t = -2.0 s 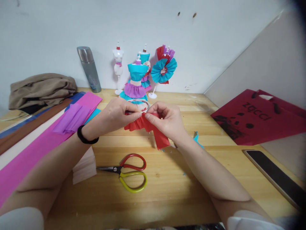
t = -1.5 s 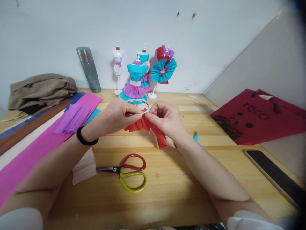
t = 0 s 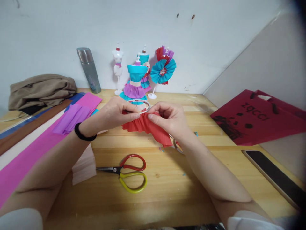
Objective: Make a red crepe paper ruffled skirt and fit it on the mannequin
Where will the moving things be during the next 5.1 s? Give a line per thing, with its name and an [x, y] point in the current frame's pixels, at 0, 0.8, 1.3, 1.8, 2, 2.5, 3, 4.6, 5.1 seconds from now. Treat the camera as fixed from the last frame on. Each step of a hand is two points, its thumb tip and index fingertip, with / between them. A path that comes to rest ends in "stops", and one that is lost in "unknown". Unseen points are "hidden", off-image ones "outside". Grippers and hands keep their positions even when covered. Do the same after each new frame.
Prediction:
red crepe paper ruffle: [146, 127] [150, 128] [150, 130] [143, 131] [138, 122] [135, 119] [132, 115] [131, 123] [129, 124]
white plastic ring: [139, 107] [139, 106] [144, 112] [139, 111] hidden hidden hidden hidden hidden
left hand: [141, 115]/[132, 123] [142, 117]/[135, 125] [142, 117]/[135, 123] [138, 114]/[121, 122] [135, 110]/[117, 117] [139, 107]/[123, 116] [133, 103]/[128, 112] [136, 110]/[128, 117] unknown
right hand: [146, 116]/[148, 118] [145, 116]/[148, 110] [145, 119]/[149, 118] [146, 111]/[141, 115] [156, 112]/[149, 100] [143, 122]/[138, 125] [141, 120]/[136, 123] [132, 136]/[130, 129] [138, 125]/[135, 128]

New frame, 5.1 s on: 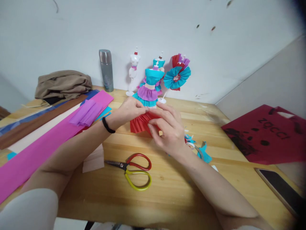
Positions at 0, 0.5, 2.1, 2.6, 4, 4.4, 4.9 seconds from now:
red crepe paper ruffle: [142, 122] [141, 123] [157, 132] [159, 131] [159, 130] [159, 130] [161, 131]
white plastic ring: hidden hidden [155, 112] [154, 109] [156, 107] stops
right hand: [151, 124]/[148, 127] [145, 129]/[145, 129] [162, 116]/[164, 123] [157, 119]/[160, 122] [157, 118]/[163, 122] [158, 119]/[164, 124] [158, 119]/[168, 114]

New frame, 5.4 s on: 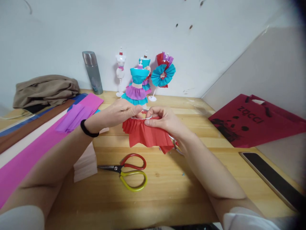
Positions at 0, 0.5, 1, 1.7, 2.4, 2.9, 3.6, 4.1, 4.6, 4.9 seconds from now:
red crepe paper ruffle: [146, 133] [142, 132] [142, 127] [141, 127] [143, 129] [145, 130] [141, 125] [142, 126] stops
white plastic ring: [142, 114] [141, 114] [138, 109] [138, 109] [139, 108] [144, 112] [137, 106] stops
left hand: [143, 110]/[131, 123] [142, 118]/[126, 122] [139, 113]/[125, 119] [139, 114]/[126, 120] [142, 116]/[127, 122] [143, 114]/[131, 123] [137, 114]/[127, 122] [138, 114]/[131, 123] [140, 114]/[128, 122] [140, 116]/[130, 125]
right hand: [142, 124]/[149, 120] [141, 122]/[140, 114] [144, 115]/[151, 118] [142, 117]/[144, 118] [143, 117]/[147, 109] [143, 118]/[146, 119] [145, 116]/[148, 119] [142, 118]/[142, 119] [142, 115]/[147, 119] [143, 115]/[149, 119]

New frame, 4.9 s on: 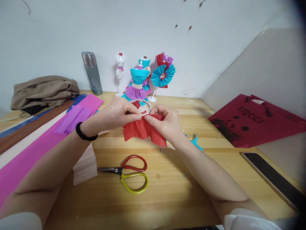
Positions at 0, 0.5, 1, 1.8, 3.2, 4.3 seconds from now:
white plastic ring: [139, 108] [139, 107] [142, 107] [142, 106] [144, 112] [137, 105]
right hand: [144, 115]/[149, 120] [147, 114]/[156, 120] [149, 116]/[151, 119] [147, 118]/[149, 122] [146, 121]/[150, 118] [148, 116]/[150, 115]

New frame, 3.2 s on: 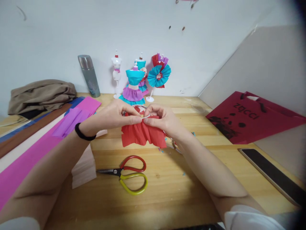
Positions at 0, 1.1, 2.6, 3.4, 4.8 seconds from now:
red crepe paper ruffle: [143, 133] [140, 126] [140, 129] [140, 129] [140, 125]
white plastic ring: [141, 113] [133, 106] [134, 109] [135, 107] [135, 105]
left hand: [141, 117]/[133, 125] [134, 114]/[127, 123] [135, 115]/[129, 124] [140, 114]/[128, 124] [137, 114]/[129, 122]
right hand: [142, 121]/[147, 119] [144, 116]/[147, 116] [141, 118]/[142, 120] [142, 119]/[141, 119] [147, 117]/[154, 119]

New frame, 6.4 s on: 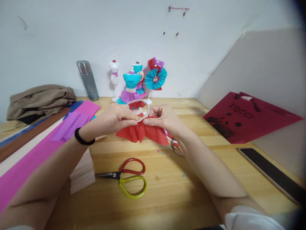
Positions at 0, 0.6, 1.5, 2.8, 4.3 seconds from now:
red crepe paper ruffle: [142, 132] [140, 128] [139, 128] [139, 128] [131, 148]
right hand: [141, 123]/[153, 121] [143, 119]/[143, 120] [143, 117]/[148, 119] [145, 115]/[148, 116] [136, 128]/[145, 137]

